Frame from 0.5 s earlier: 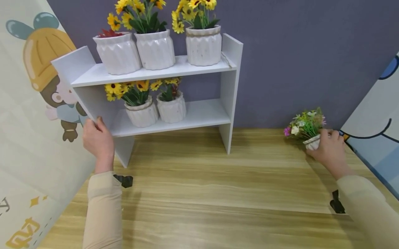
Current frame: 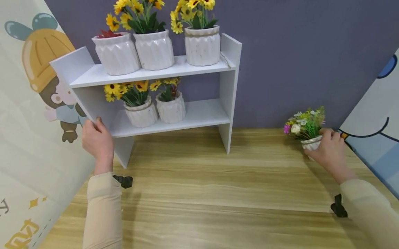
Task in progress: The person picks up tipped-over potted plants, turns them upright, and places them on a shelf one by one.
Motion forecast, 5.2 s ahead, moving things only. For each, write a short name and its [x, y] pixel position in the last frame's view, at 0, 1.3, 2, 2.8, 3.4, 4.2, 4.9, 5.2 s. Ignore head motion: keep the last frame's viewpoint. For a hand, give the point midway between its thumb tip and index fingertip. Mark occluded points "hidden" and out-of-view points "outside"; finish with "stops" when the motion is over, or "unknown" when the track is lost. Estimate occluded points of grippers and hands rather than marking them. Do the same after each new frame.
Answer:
white pot with multicolored flowers: [309, 136] [312, 143] [318, 146] [303, 138] [287, 132] [259, 124] [227, 122] [215, 119]
right hand: [318, 142] [320, 145] [319, 147] [308, 140] [293, 136] [263, 127] [232, 126] [220, 123]

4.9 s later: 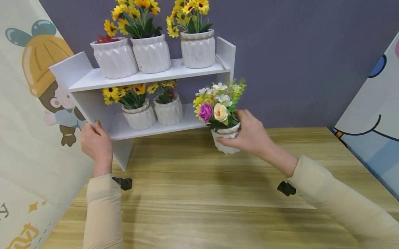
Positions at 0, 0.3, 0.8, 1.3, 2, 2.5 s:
white pot with multicolored flowers: [223, 122] [212, 120] [203, 112] [199, 104] [198, 97] [197, 97]
right hand: [228, 126] [216, 123] [207, 113] [202, 106] [200, 97] [200, 96]

